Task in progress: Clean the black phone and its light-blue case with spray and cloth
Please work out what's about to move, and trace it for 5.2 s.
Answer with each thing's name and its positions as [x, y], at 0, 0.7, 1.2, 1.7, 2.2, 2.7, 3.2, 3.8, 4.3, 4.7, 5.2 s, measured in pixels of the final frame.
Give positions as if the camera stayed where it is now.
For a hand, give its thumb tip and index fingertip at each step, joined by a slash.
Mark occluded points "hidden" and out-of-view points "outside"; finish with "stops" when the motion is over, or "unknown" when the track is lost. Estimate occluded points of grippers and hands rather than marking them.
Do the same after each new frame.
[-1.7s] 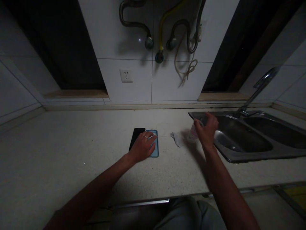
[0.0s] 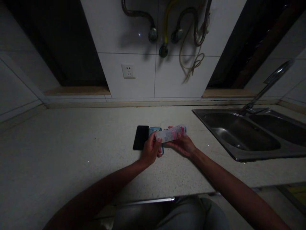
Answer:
translucent cleaner tube with pink label: [171, 134] [172, 134] [171, 135] [169, 135] [172, 134] [188, 122] [198, 119] [197, 119] [195, 122] [195, 123] [192, 123]
small grey-white cloth: [185, 136] [185, 136] [185, 136] [185, 136] [185, 136] [185, 136] [184, 137] [182, 138] [178, 140] [176, 137] [176, 134]
left hand: [160, 138]/[160, 133] [160, 138]/[162, 136] [158, 139]/[159, 136] [156, 135]/[159, 136] [157, 134]/[161, 132] [157, 130]/[159, 126] [187, 143]/[183, 135] [178, 134]/[177, 135] [171, 138]/[167, 131] [172, 133]/[168, 132] [167, 130]/[166, 132]
right hand: [177, 134]/[171, 129] [177, 134]/[172, 129] [176, 134]/[171, 130] [174, 134]/[171, 130] [178, 131]/[174, 129] [197, 121]/[195, 119] [206, 119]/[201, 118] [204, 120]/[200, 117] [201, 120]/[197, 119] [200, 120]/[197, 119] [197, 121]/[196, 121]

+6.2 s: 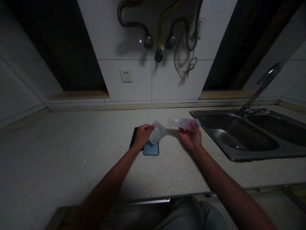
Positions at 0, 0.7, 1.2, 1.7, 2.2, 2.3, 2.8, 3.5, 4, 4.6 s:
translucent cleaner tube with pink label: [186, 125] [183, 125] [179, 129] [179, 128] [182, 128] [183, 127] [182, 128] [182, 128] [188, 125] [183, 127]
small grey-white cloth: [157, 132] [164, 141] [164, 142] [166, 143] [166, 142] [166, 142] [165, 140] [162, 141] [157, 140] [163, 146]
left hand: [155, 125]/[152, 132] [159, 133]/[163, 132] [160, 133]/[164, 132] [161, 134]/[166, 133] [161, 134]/[165, 133] [161, 134]/[165, 133] [162, 133]/[164, 133] [162, 139]/[160, 133] [159, 134]/[160, 134] [167, 134]/[167, 140]
right hand: [191, 122]/[190, 122] [184, 123]/[184, 122] [174, 130]/[175, 127] [173, 130]/[175, 126] [176, 128]/[178, 126] [177, 128]/[179, 125] [177, 129]/[179, 126] [178, 128]/[180, 125] [195, 119]/[190, 120] [181, 126]/[183, 125]

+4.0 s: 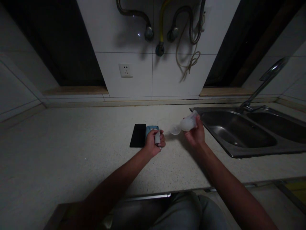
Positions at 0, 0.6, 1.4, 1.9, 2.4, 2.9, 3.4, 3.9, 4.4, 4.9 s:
translucent cleaner tube with pink label: [190, 121] [185, 124] [191, 121] [199, 120] stops
small grey-white cloth: [158, 137] [164, 143] [170, 146] [159, 132] [160, 132] [169, 134] [172, 134] [173, 137] [173, 134] [164, 132]
light-blue phone case: [151, 133] [151, 133] [151, 133] [151, 133] [151, 133] [153, 141] [155, 140] [162, 142] [161, 141] [166, 147]
left hand: [160, 131]/[161, 131] [168, 131]/[169, 137] [173, 130]/[178, 136] [158, 125]/[159, 127] [159, 124]/[162, 125] [158, 128]/[158, 127] [153, 135]/[151, 137] [160, 133]/[159, 132] [157, 127]/[167, 131] [160, 129]/[172, 133]
right hand: [197, 116]/[191, 117] [182, 123]/[184, 121] [190, 118]/[191, 119] [192, 119]/[198, 118] [168, 131]/[170, 121] [172, 128]/[173, 131] [172, 128]/[174, 132] [169, 130]/[171, 133] [176, 125]/[176, 128] [166, 137]/[160, 131]

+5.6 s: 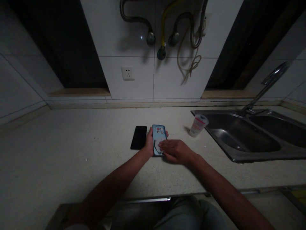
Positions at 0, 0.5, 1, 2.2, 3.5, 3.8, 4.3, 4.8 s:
small grey-white cloth: [159, 146] [167, 133] [159, 144] [175, 137] [162, 135] [163, 132] [163, 133] [162, 137]
light-blue phone case: [159, 140] [165, 143] [157, 136] [164, 145] [166, 152] [165, 148] [161, 147] [161, 146]
left hand: [153, 128]/[166, 131] [160, 128]/[170, 132] [149, 124]/[160, 127] [166, 135]/[165, 131] [158, 128]/[173, 134] [155, 126]/[168, 134] [156, 125]/[167, 130] [155, 124]/[164, 126]
right hand: [165, 154]/[159, 153] [169, 137]/[164, 132] [162, 155]/[160, 156] [176, 128]/[175, 133] [167, 140]/[161, 132] [168, 142]/[161, 137] [164, 141]/[163, 132] [162, 148]/[161, 148]

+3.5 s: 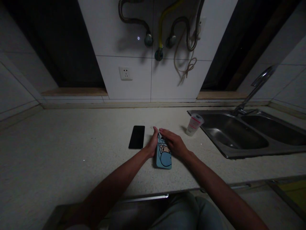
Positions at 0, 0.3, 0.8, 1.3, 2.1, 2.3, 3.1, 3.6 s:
small grey-white cloth: [160, 134] [161, 131] [160, 132] [159, 135] [158, 140] [154, 152] [168, 130] [158, 145]
light-blue phone case: [164, 151] [163, 147] [159, 145] [159, 144] [159, 143] [157, 141] [163, 146] [159, 142]
left hand: [156, 127]/[170, 133] [153, 126]/[166, 133] [154, 124]/[164, 129] [153, 123]/[162, 125] [152, 124]/[161, 125] [151, 123]/[159, 125] [160, 126]/[166, 132] [153, 124]/[162, 126]
right hand: [165, 138]/[159, 131] [165, 140]/[159, 136] [162, 140]/[161, 131] [160, 147]/[159, 147] [161, 145]/[161, 145] [158, 158]/[161, 158] [170, 133]/[169, 134] [161, 153]/[160, 153]

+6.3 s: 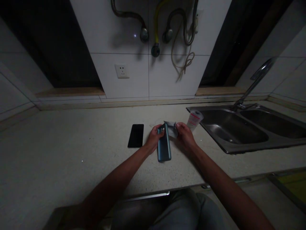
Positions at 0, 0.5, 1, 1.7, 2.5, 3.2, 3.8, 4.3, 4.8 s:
small grey-white cloth: [172, 129] [169, 130] [171, 141] [175, 134] [174, 132] [173, 132] [170, 122] [146, 123] [147, 131]
light-blue phone case: [164, 143] [162, 143] [157, 138] [168, 140] stops
black phone: [136, 135] [136, 135] [136, 135] [136, 135] [137, 137] [145, 133] [153, 137] [151, 137] hidden
left hand: [167, 131]/[162, 125] [163, 130]/[157, 124] [153, 127]/[148, 123] [165, 133]/[160, 124] [145, 133]/[135, 126] [151, 128]/[150, 126] [144, 121]/[159, 127] [141, 122]/[157, 126] unknown
right hand: [176, 125]/[177, 126] [171, 129]/[173, 131] [169, 136]/[171, 139] [173, 128]/[176, 126] [174, 128]/[178, 122] [173, 129]/[175, 123] [167, 123]/[167, 117] [148, 137]/[142, 132] [150, 139]/[144, 138]

